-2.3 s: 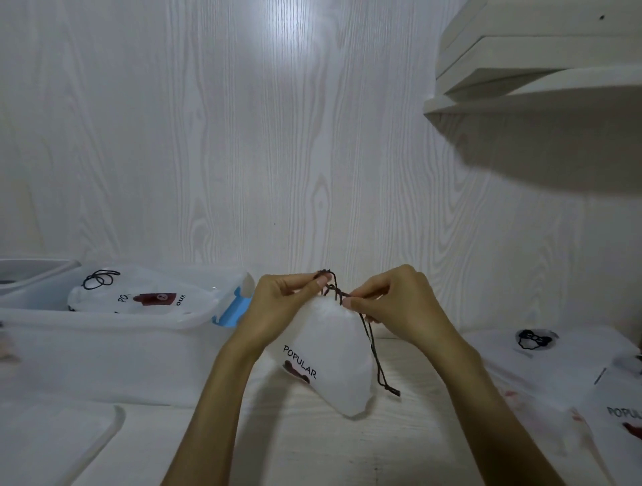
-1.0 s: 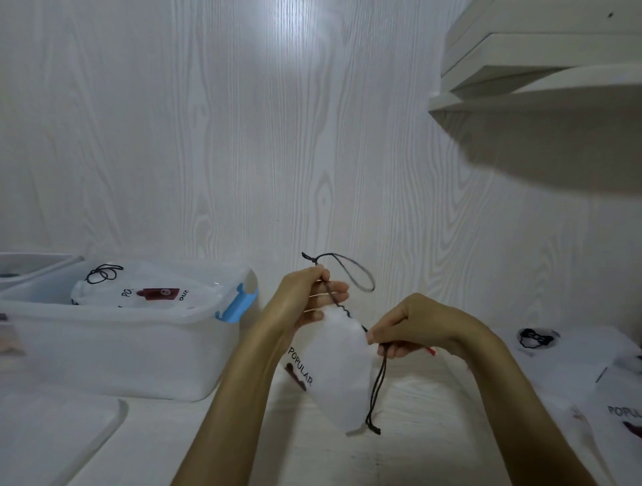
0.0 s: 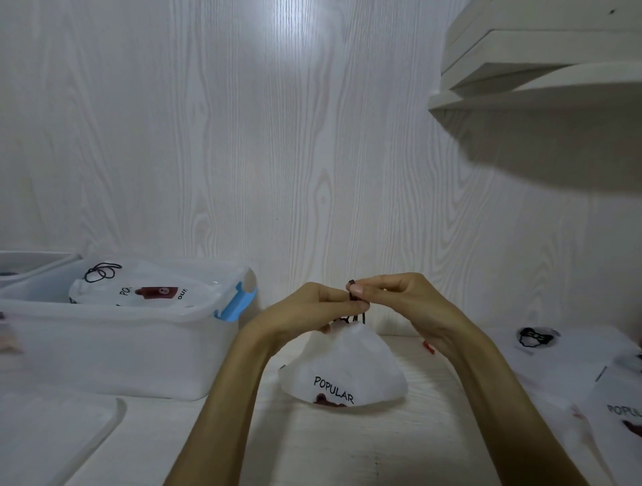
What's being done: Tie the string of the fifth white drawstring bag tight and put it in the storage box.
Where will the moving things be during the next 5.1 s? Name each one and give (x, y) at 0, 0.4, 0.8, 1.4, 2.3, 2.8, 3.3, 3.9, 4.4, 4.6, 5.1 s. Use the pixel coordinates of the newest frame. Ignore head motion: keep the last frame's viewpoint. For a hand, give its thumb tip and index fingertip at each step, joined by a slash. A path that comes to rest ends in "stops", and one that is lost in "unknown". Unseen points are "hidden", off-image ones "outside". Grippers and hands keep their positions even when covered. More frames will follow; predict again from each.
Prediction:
white drawstring bag with bear print: (344, 368) (339, 376) (337, 383) (340, 368) (341, 367) (344, 361) (346, 352) (352, 352) (339, 338) (334, 334) (328, 350)
left hand: (367, 303)/(371, 315) (356, 302)/(356, 334) (346, 311)/(348, 337) (337, 296)/(340, 307) (330, 323)/(342, 314) (330, 300)/(334, 284) (333, 280)/(335, 267) (339, 277)/(339, 261) (310, 263)/(307, 253) (303, 258)/(300, 249) (292, 247)/(299, 275)
right hand: (351, 288)/(345, 285) (370, 284)/(357, 270) (335, 323)/(329, 328) (338, 294)/(342, 305) (339, 318)/(326, 318) (335, 303)/(338, 315) (350, 274)/(338, 292) (346, 278)/(332, 282) (367, 264)/(360, 270) (369, 266)/(362, 273) (366, 282)/(351, 292)

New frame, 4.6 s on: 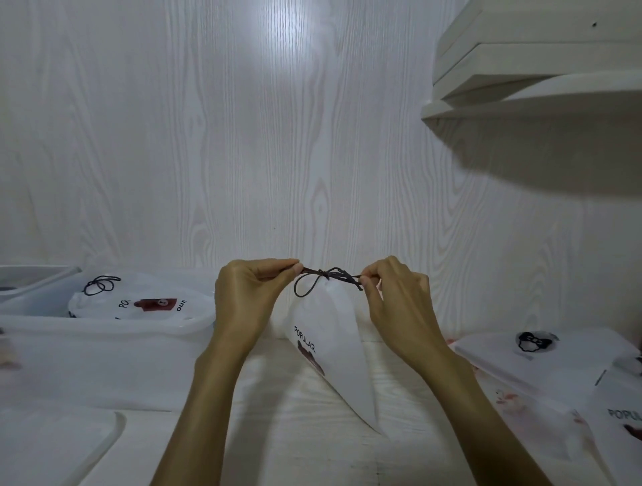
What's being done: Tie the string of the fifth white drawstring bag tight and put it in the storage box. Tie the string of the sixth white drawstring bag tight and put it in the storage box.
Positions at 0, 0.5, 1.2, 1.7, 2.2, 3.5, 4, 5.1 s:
white drawstring bag with bear print: (332, 343) (326, 359) (327, 327) (169, 273) (152, 293) (146, 298) stops
white drawstring bag with bear print: (552, 359) (552, 359) (552, 359) (552, 359) (552, 359) (575, 366) (506, 367) (352, 426)
left hand: (300, 267)/(297, 259) (289, 256)/(296, 284) (301, 265)/(311, 254) (65, 232)/(67, 250) (113, 301)/(108, 276) (513, 409)/(509, 412) (394, 365)/(407, 363) (306, 445)/(276, 459)
right hand: (366, 274)/(359, 281) (363, 290)/(348, 300) (360, 302)/(362, 313) (209, 277)/(229, 262) (177, 284)/(202, 266) (529, 384)/(526, 382) (482, 388)/(466, 382) (424, 428)/(419, 430)

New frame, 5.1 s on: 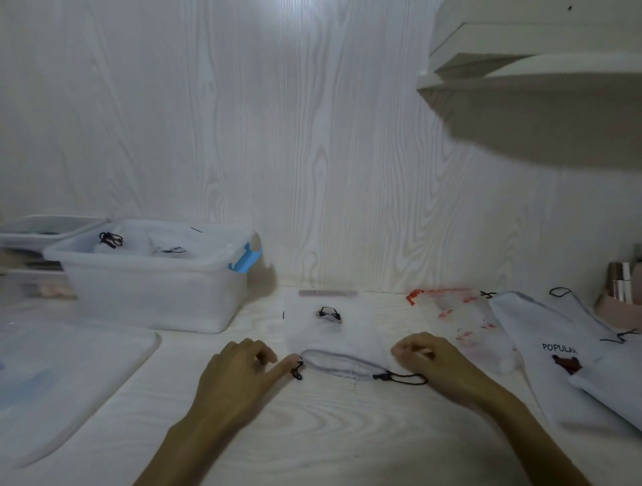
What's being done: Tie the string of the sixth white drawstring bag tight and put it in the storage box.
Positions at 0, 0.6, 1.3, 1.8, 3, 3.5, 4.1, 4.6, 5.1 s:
white drawstring bag with bear print: (332, 331) (340, 331) (335, 334) (321, 333) (326, 333) (318, 337) (325, 335) (326, 302) (319, 279)
left hand: (301, 353)/(278, 365) (278, 334)/(286, 348) (284, 371)/(285, 371) (260, 330)/(255, 340) (198, 333)/(192, 343) (184, 324)/(182, 339) (339, 354)/(357, 390) (285, 281)/(295, 284) (286, 230)/(299, 228)
right hand: (393, 350)/(389, 352) (406, 331)/(398, 344) (407, 333)/(399, 347) (443, 318)/(441, 332) (486, 318)/(489, 338) (461, 318)/(481, 339) (369, 371)/(382, 343) (347, 297)/(356, 294) (341, 254)/(332, 254)

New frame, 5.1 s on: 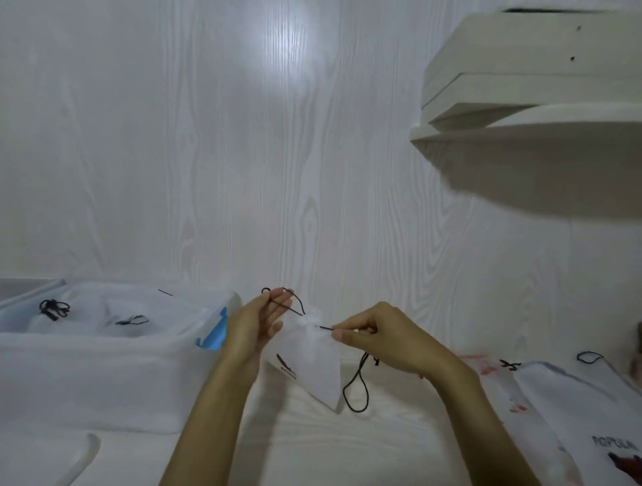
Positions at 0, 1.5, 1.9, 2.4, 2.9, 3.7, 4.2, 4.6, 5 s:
white drawstring bag with bear print: (309, 359) (352, 451) (333, 416) (336, 414) (327, 411) (321, 409) (323, 395) (323, 395) (323, 413)
left hand: (269, 295)/(285, 291) (393, 380)/(406, 401) (345, 332)/(361, 365) (329, 320)/(349, 331) (321, 328)/(332, 330) (326, 348)/(330, 330) (334, 314)/(330, 309) (328, 323)/(329, 313) (333, 337)/(336, 331)
right hand: (335, 327)/(325, 326) (353, 292)/(357, 322) (368, 365)/(346, 345) (372, 306)/(367, 318) (371, 314)/(365, 324) (341, 347)/(336, 343) (337, 318)/(332, 332) (336, 318)/(330, 327) (364, 297)/(385, 322)

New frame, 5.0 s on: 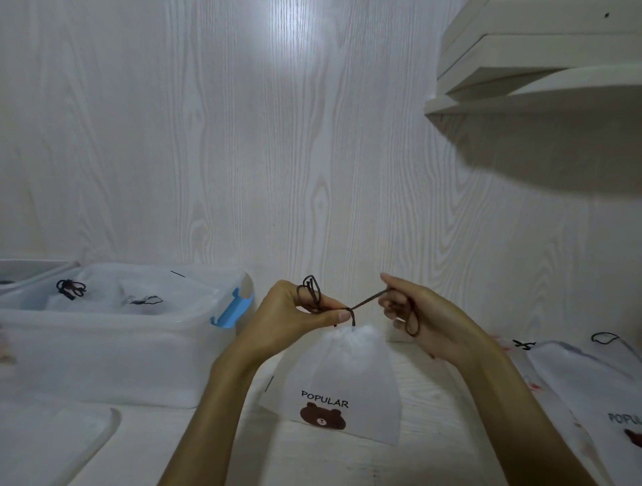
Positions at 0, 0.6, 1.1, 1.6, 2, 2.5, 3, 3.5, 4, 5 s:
white drawstring bag with bear print: (339, 386) (336, 368) (326, 383) (333, 376) (344, 360) (315, 380) (313, 364) (328, 348) (327, 381) (328, 397)
left hand: (347, 313)/(350, 307) (308, 261)/(322, 283) (308, 282)/(309, 297) (340, 284)/(344, 308) (336, 275)/(351, 282) (336, 292)/(344, 298) (319, 276)/(339, 284) (302, 262)/(311, 258) (343, 292)/(356, 307) (346, 320)/(362, 332)
right hand: (377, 273)/(400, 298) (367, 262)/(384, 291) (334, 318)/(363, 345) (334, 307)/(353, 331) (377, 270)/(362, 317) (330, 312)/(330, 340) (329, 324)/(333, 339) (337, 329)/(335, 338) (352, 284)/(341, 296) (356, 277)/(345, 270)

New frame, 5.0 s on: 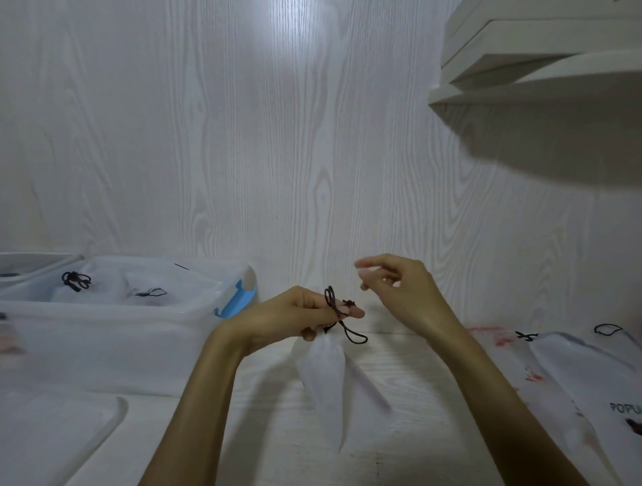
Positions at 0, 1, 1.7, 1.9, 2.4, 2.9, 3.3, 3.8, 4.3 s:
white drawstring bag with bear print: (331, 386) (343, 373) (344, 382) (345, 370) (345, 368) (348, 368) (355, 387) (358, 368) (326, 358)
left hand: (349, 311)/(365, 322) (344, 295)/(351, 310) (353, 311)/(357, 321) (346, 298)/(348, 302) (340, 311)/(345, 306) (339, 321)/(343, 314) (346, 336)/(348, 325) (337, 296)/(338, 287) (333, 274)/(341, 259)
right hand: (358, 268)/(348, 262) (374, 292)/(356, 304) (370, 288)/(369, 292) (357, 301)/(359, 305) (358, 279)/(357, 290) (345, 317)/(341, 316) (352, 335)/(340, 338) (346, 304)/(342, 312) (344, 274)/(337, 288)

